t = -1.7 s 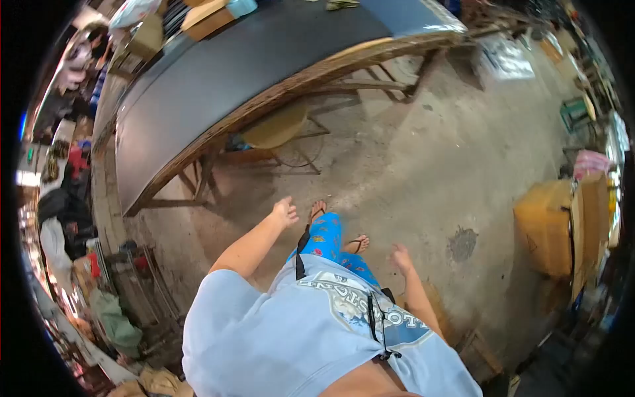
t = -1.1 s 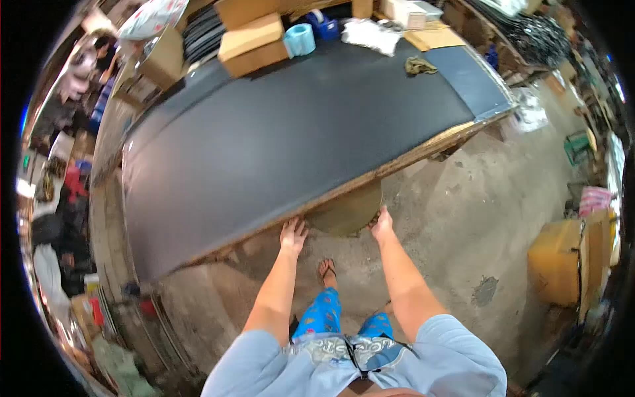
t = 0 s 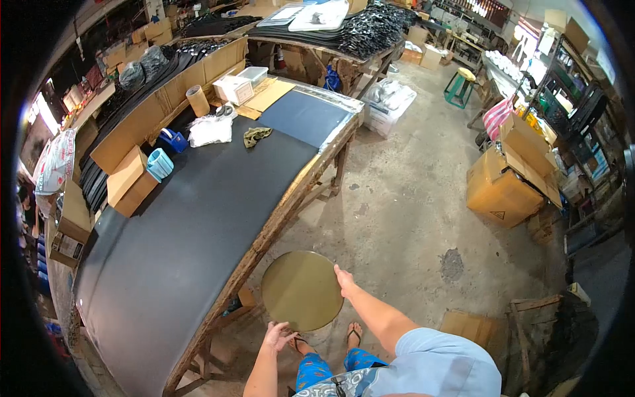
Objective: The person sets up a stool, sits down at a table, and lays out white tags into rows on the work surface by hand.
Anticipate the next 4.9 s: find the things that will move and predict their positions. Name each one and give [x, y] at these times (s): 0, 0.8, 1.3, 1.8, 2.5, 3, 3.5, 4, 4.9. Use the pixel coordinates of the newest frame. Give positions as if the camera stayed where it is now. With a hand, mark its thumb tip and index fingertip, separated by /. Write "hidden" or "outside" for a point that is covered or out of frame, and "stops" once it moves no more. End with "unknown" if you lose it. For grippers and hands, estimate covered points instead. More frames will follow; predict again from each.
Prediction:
round olive stool: [302, 291] [326, 281] [325, 280] [321, 283] [318, 281] [318, 281] hidden hidden hidden
left hand: [287, 323]/[280, 317] [324, 320]/[314, 317] [303, 291]/[288, 291] [297, 300]/[287, 301] [205, 256]/[196, 240] stops
right hand: [334, 264]/[333, 270] [350, 250]/[351, 255] [346, 251]/[351, 248] [340, 251]/[337, 246] [261, 181]/[263, 165] [260, 183]/[263, 166] [262, 186]/[265, 169] [247, 149]/[244, 133] [324, 98]/[324, 97]

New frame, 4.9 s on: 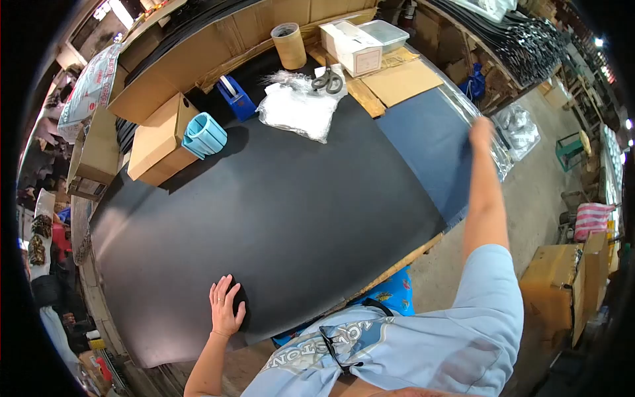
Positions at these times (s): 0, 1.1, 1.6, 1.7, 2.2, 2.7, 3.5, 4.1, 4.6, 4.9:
black-handled scissors: [326, 79] [324, 78] [408, 104] [403, 101] [410, 107] stops
stack of white tags: [335, 75] [335, 75] [335, 75] [335, 75] [329, 77] [329, 76] [347, 139] [345, 173] stops
black-framed eyeglasses: [333, 351] [333, 351] [333, 351] [333, 351] [333, 351] [333, 351] [333, 351] [362, 358] [315, 322] [303, 269]
right hand: [475, 126]/[474, 123] [325, 77]/[336, 71] [422, 115]/[422, 103] [419, 111]/[419, 99] [334, 86]/[325, 75] [333, 92]/[324, 80] [341, 137]/[344, 124] [344, 174]/[348, 149] [351, 240]/[347, 221] [322, 312]/[293, 319]

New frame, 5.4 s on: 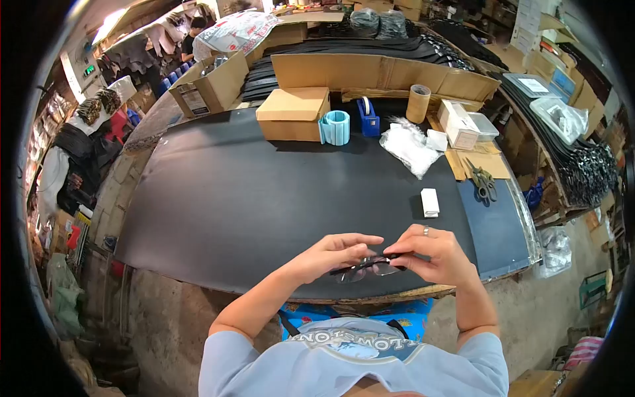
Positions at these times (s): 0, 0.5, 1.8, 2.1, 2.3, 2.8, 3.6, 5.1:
stack of white tags: [430, 202] [430, 202] [430, 202] [430, 202] [430, 202] [430, 202] [385, 208] [287, 207]
left hand: [366, 245]/[382, 242] [333, 259]/[317, 239] outside/[199, 384] [216, 393]/[176, 375] [163, 363]/[140, 338] [317, 224]/[320, 217] [351, 213]/[361, 212] [298, 208]/[299, 197]
right hand: [396, 267]/[390, 255] [426, 265]/[433, 243] [564, 364]/[572, 356] unknown

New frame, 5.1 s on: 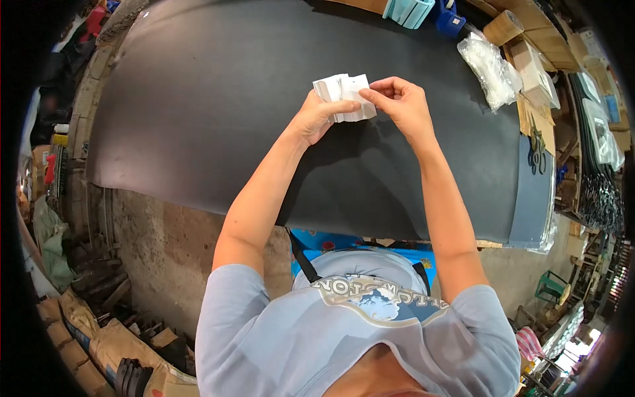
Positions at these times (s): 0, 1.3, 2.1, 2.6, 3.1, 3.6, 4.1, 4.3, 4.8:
stack of white tags: [334, 96] [329, 84] [327, 88] [342, 99] [338, 94] [344, 102] [372, 102] [380, 105] [384, 110]
white tag: [359, 95] [371, 83] stops
left hand: [359, 105]/[357, 85] [342, 87]/[340, 74] [340, 82]/[342, 75] [359, 104]/[355, 87] [355, 92]/[354, 83] [363, 106]/[358, 89] [400, 100]/[394, 91] [403, 103]/[399, 93] [407, 117]/[399, 98]
right hand: [368, 88]/[372, 86] [371, 81]/[379, 68] [398, 83]/[402, 74] [372, 81]/[373, 78] [426, 89]/[429, 80] [421, 92]/[427, 81] [440, 95]/[442, 85] [436, 101]/[440, 89] [438, 96]/[446, 86]

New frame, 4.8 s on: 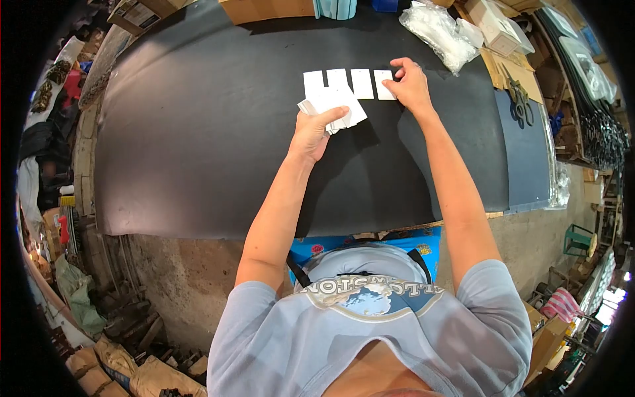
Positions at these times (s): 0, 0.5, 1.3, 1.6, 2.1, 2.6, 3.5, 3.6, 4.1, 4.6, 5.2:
stack of white tags: [332, 108] [335, 113] [325, 103] [325, 105] [336, 108] [342, 118] [346, 116] [347, 116] [347, 119] [350, 119] [346, 115]
white tag: hidden [391, 99] [409, 84] stops
white tag: hidden hidden hidden hidden hidden [375, 119] [424, 87] stops
left hand: [347, 109]/[338, 93] [357, 116]/[351, 101] [338, 104]/[336, 88] [336, 106]/[330, 90] [348, 109]/[340, 94] [365, 121]/[357, 103] [362, 118]/[353, 100] [363, 118]/[355, 99] [362, 119]/[362, 103] [364, 121]/[355, 103] [363, 114]/[357, 102]
right hand: [385, 76]/[392, 64] [388, 94]/[388, 94] [411, 84]/[413, 71] [410, 84]/[412, 71] [408, 86]/[412, 74] [374, 110]/[373, 109] [416, 86]/[422, 79] [390, 100]/[391, 98] [446, 92]/[449, 88] [451, 90]/[460, 85] [457, 97]/[458, 95]

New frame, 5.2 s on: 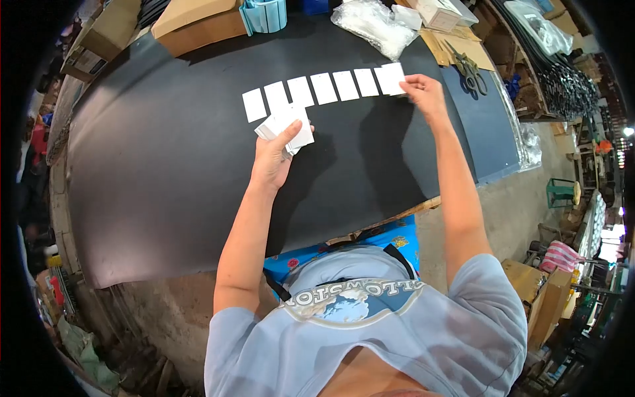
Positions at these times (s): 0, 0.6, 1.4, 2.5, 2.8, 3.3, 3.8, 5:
stack of white tags: [286, 128] [337, 118] [388, 109] [390, 120] [386, 115] [383, 118] [379, 119] [249, 171]
white tag: hidden hidden hidden [449, 80] [457, 92] [441, 116] [449, 101] [430, 84]
left hand: [301, 123]/[295, 113] [350, 121]/[340, 106] [402, 111]/[392, 99] [405, 122]/[396, 111] [402, 114]/[397, 101] [410, 116]/[396, 98] [394, 121]/[382, 107] [264, 158]/[257, 150]
right hand: [400, 83]/[401, 81] [378, 95]/[378, 95] [422, 80]/[428, 79] [440, 74]/[443, 78] [439, 80]/[437, 86] [415, 106]/[419, 112] [433, 90]/[428, 91] [287, 126]/[286, 116]

